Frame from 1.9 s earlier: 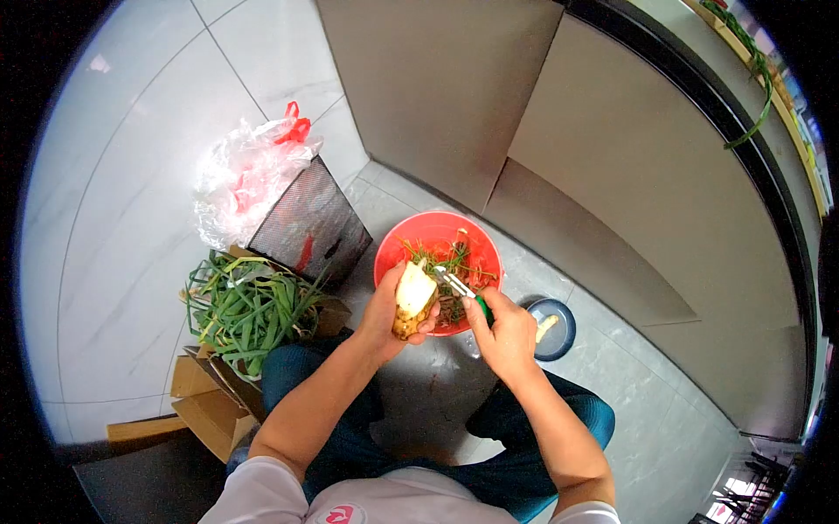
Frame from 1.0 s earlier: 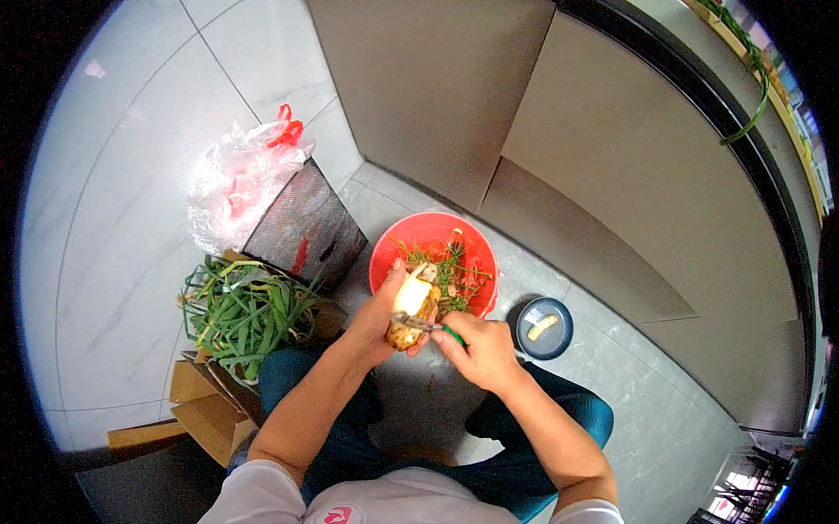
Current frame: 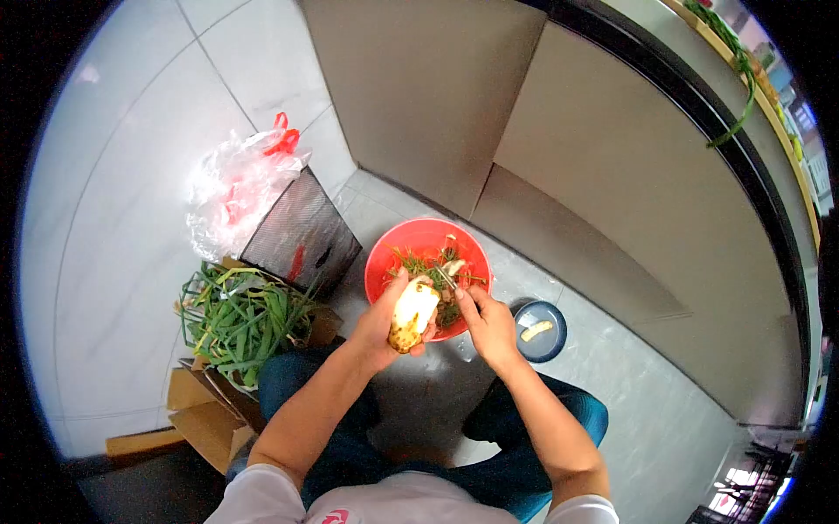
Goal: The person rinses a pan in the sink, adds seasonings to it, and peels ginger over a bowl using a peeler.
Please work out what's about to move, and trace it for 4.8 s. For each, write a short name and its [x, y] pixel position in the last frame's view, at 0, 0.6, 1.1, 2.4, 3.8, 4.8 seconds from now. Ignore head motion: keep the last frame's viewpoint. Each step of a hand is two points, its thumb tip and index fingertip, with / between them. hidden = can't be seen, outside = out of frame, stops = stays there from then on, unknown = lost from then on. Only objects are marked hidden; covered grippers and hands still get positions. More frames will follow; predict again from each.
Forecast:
green-handled peeler: [456, 288] [425, 335] [444, 297] [459, 285] [457, 300] [459, 283]
left hand: [402, 266]/[437, 290] [385, 265]/[423, 279] [398, 271]/[429, 286] [402, 274]/[420, 274] [409, 255]/[431, 280] [410, 266]/[427, 302]
right hand: [460, 295]/[465, 302] [425, 345]/[438, 341] [446, 307]/[455, 314] [466, 292]/[465, 304] [460, 310]/[463, 311] [461, 294]/[461, 308]

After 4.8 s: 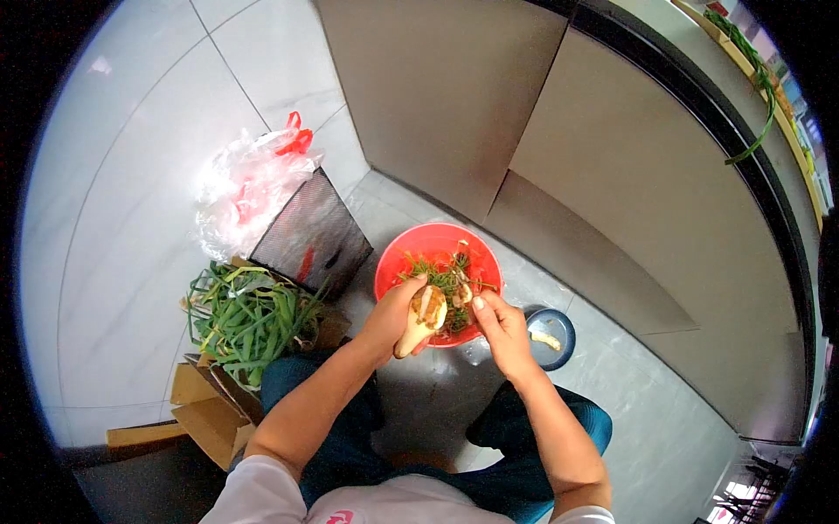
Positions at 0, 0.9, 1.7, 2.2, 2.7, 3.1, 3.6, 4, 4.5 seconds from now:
large piece of ginger: [422, 318] [425, 329] [397, 294] [395, 292] [412, 306] [422, 314] [423, 320] [422, 332] [424, 330]
green-handled peeler: [471, 292] [465, 305] [474, 285] [454, 293] [464, 304] [458, 331] [456, 336] [476, 317] [454, 346]
left hand: [422, 273]/[438, 311] [428, 284]/[443, 317] [383, 251]/[409, 282] [383, 251]/[410, 276] [400, 256]/[420, 280] [421, 264]/[436, 296] [432, 277]/[439, 310] [433, 300]/[441, 319] [436, 298]/[441, 318]
right hand: [472, 304]/[472, 317] [467, 314]/[480, 317] [469, 305]/[474, 298] [454, 305]/[460, 298] [458, 313]/[465, 316] [456, 343]/[476, 332] [455, 346]/[474, 341] [473, 328]/[489, 326] [455, 355]/[470, 349]

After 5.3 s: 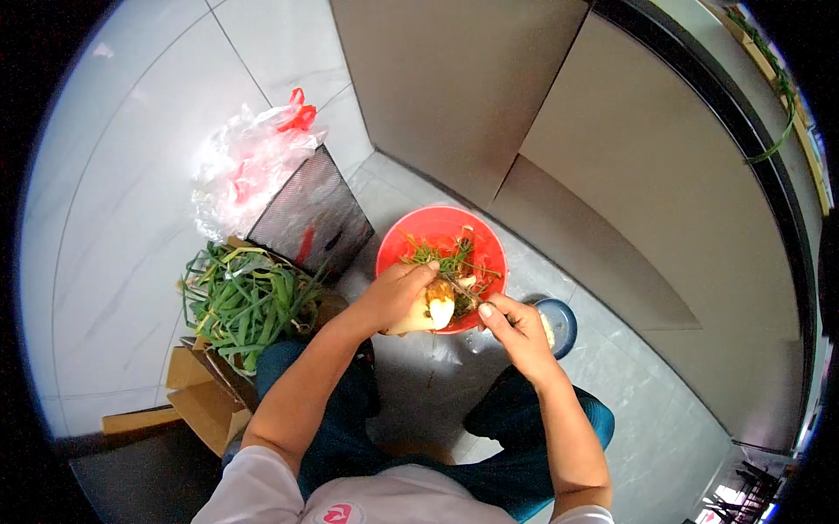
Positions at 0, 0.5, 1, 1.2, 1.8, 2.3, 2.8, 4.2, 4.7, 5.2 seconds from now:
large piece of ginger: [427, 310] [427, 316] [425, 303] [427, 306] [425, 298] [425, 292] [426, 289] [430, 299] [438, 317] [449, 303]
green-handled peeler: [473, 297] [468, 319] [467, 317] [467, 318] [464, 315] [469, 304] [476, 298] [490, 273] [488, 288] [490, 282]
left hand: [432, 270]/[443, 292] [438, 277]/[442, 299] [428, 265]/[440, 288] [432, 264]/[445, 289] [423, 255]/[435, 277] [424, 242]/[448, 259] [420, 237]/[438, 248] [425, 243]/[440, 259] [445, 305]/[457, 287] [453, 319]/[441, 287]
right hand: [477, 314]/[479, 317] [464, 330]/[484, 329] [463, 327]/[475, 332] [463, 327]/[477, 329] [459, 324]/[480, 328] [464, 314]/[489, 316] [469, 304]/[490, 305] [496, 282]/[483, 308] [475, 300]/[475, 296] [475, 292]/[477, 292]

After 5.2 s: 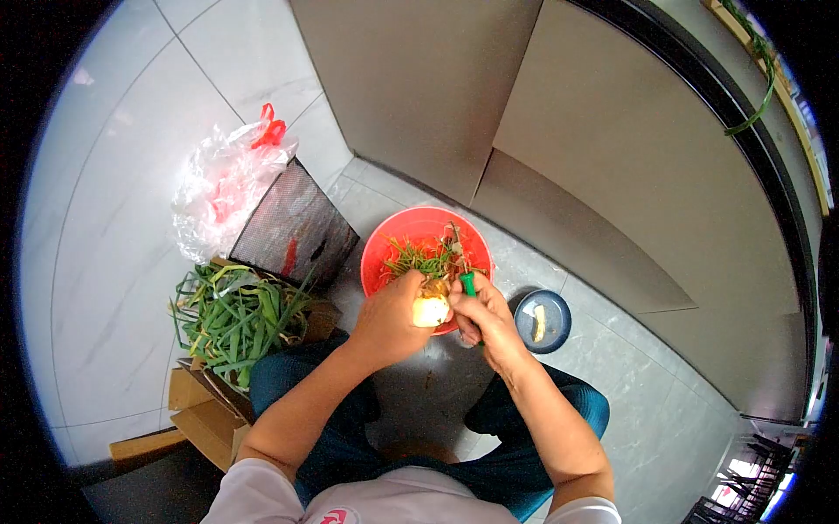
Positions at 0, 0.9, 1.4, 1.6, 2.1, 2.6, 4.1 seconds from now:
large piece of ginger: [430, 305] [416, 299] [418, 287] [419, 285] [412, 284] [413, 284] [406, 291]
green-handled peeler: [468, 282] [469, 283] [452, 283] [452, 281] [463, 273] [460, 288] [447, 302]
left hand: [436, 321]/[422, 290] [429, 309]/[423, 272] [436, 304]/[427, 266] [437, 306]/[435, 271] [432, 304]/[427, 265] [429, 303]/[422, 266] [433, 314]/[438, 291]
right hand: [454, 292]/[456, 292] [465, 289]/[474, 294] [458, 292]/[458, 314] [457, 291]/[457, 311] [463, 282]/[469, 293] [452, 296]/[464, 301] [449, 310]/[460, 317]

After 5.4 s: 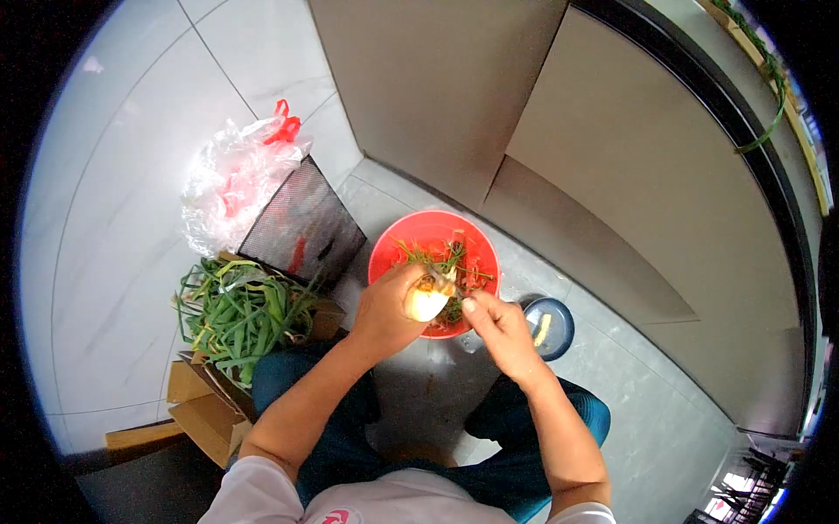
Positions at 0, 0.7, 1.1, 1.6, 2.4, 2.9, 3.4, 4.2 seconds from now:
green-handled peeler: [460, 293] [456, 312] [479, 282] [478, 282] [482, 282] [482, 290] [464, 306] [477, 283]
left hand: [435, 307]/[429, 277] [436, 302]/[428, 279] [439, 302]/[431, 277] [445, 318]/[436, 279] [438, 322]/[440, 295] [433, 338]/[445, 309] [427, 321]/[435, 291] [435, 321]/[434, 296]
right hand: [464, 306]/[470, 321] [455, 318]/[463, 324] [479, 293]/[490, 303] [460, 295]/[462, 292] [472, 295]/[471, 295] [477, 301]/[490, 300] [459, 317]/[469, 320] [480, 289]/[487, 303]

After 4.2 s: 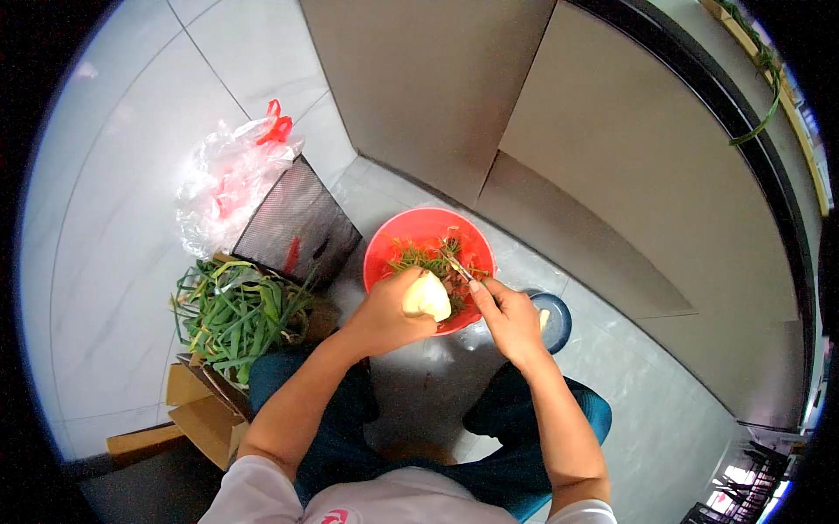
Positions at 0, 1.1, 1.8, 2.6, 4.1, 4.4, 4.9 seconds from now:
large piece of ginger: [427, 296] [410, 259] [444, 288] [423, 293] [423, 303] [427, 291] [425, 294]
green-handled peeler: [471, 279] [467, 286] [498, 260] [453, 301] [456, 291] [467, 280] [479, 277]
left hand: [429, 319]/[427, 293] [406, 260]/[417, 233] [411, 267]/[457, 268] [424, 307]/[454, 278] [436, 319]/[447, 300] [430, 309]/[430, 285] [426, 307]/[416, 275]
right hand: [474, 286]/[482, 300] [440, 298]/[450, 289] [482, 274]/[481, 266] [453, 311]/[465, 305] [454, 301]/[464, 295] [466, 291]/[468, 297] [479, 286]/[493, 288]

